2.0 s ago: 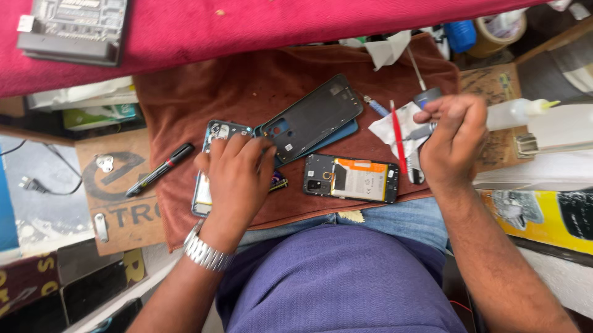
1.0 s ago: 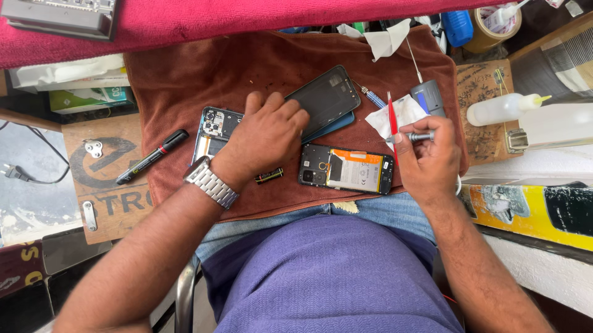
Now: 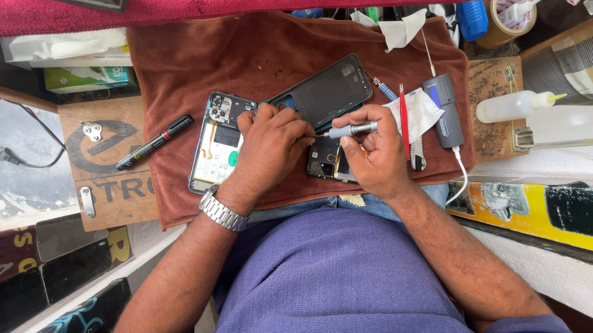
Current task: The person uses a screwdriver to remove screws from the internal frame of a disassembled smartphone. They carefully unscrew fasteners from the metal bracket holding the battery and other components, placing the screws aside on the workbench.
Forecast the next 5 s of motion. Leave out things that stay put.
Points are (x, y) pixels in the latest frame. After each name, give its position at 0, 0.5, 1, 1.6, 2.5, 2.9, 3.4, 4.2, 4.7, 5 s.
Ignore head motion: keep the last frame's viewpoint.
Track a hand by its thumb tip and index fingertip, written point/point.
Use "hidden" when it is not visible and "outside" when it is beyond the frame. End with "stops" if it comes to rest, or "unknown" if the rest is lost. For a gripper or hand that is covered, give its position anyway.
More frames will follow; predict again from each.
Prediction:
silver precision screwdriver: (350, 130) (338, 154) (335, 155) (337, 154) (327, 163) (321, 160) (323, 157) (327, 153) (339, 147) (343, 143)
left hand: (312, 141)/(310, 137) (316, 162)/(317, 158) (316, 164)/(317, 157) (311, 164)/(319, 155) (312, 128)/(316, 128) (317, 123)/(317, 117) (302, 146)/(299, 142) (310, 162)/(308, 154) (310, 160)/(311, 156) (309, 156)/(307, 151)
right hand: (344, 139)/(353, 117) (337, 161)/(341, 148) (333, 162)/(337, 149) (334, 162)/(339, 149) (323, 173)/(322, 153) (322, 168)/(325, 151) (324, 170)/(324, 154) (316, 161)/(326, 140) (330, 154)/(341, 142) (336, 148)/(349, 135)

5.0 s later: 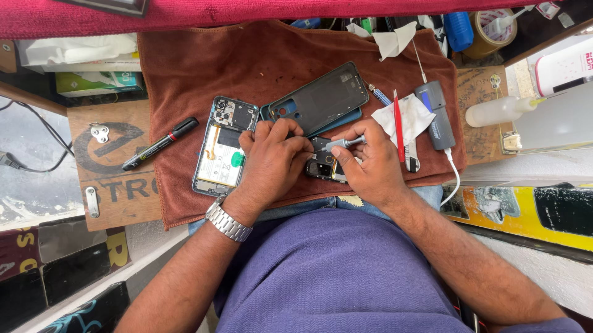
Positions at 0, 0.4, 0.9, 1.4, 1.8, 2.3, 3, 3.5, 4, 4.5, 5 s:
silver precision screwdriver: (343, 143) (336, 145) (328, 145) (315, 147) hidden hidden (321, 144) (318, 141) (321, 143) (322, 143) (339, 134)
left hand: (309, 157)/(308, 152) (308, 157)/(307, 151) (310, 162)/(310, 146) (307, 157)/(305, 142) (330, 107)/(330, 103) (348, 115)/(353, 114) (283, 107)/(281, 105) (307, 155)/(306, 150) stops
right hand: (336, 149)/(349, 136) (328, 151)/(340, 140) (328, 152)/(328, 141) (314, 151)/(317, 133) (308, 149)/(320, 133) (312, 155)/(318, 143) (316, 153)/(323, 137) (315, 149)/(319, 131) (318, 151)/(322, 132) (317, 146)/(321, 129) (330, 141)/(343, 126)

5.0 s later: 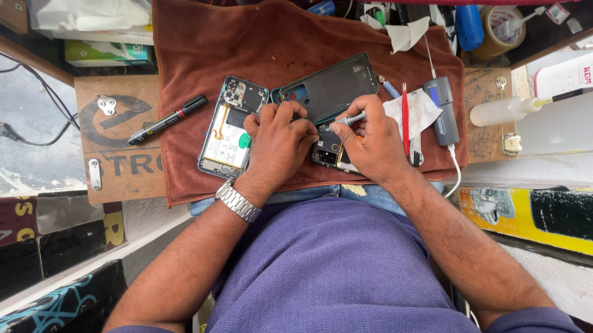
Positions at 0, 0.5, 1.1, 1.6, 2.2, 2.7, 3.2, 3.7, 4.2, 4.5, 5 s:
silver precision screwdriver: (346, 121) (336, 133) hidden hidden hidden hidden hidden (309, 127) (335, 135) (334, 137) (334, 140)
opened black smartphone with orange-edged battery: (357, 154) (357, 152) (359, 153) (361, 151) (361, 151) (361, 151) (361, 151) (348, 156) stops
left hand: (316, 141)/(312, 135) (312, 156)/(314, 143) (310, 155)/(312, 145) (336, 113)/(340, 110) (381, 91)/(381, 86) (287, 84)/(278, 94) (302, 123)/(302, 115) (298, 150)/(297, 142) (302, 152)/(297, 147) stops
right hand: (336, 128)/(351, 113) (330, 142)/(338, 129) (318, 153)/(319, 133) (308, 169)/(312, 157) (336, 156)/(334, 145) (340, 160)/(337, 142) (314, 151)/(315, 141) (295, 150)/(306, 144) (321, 139)/(337, 128) (323, 143)/(335, 127) (323, 146)/(336, 133)

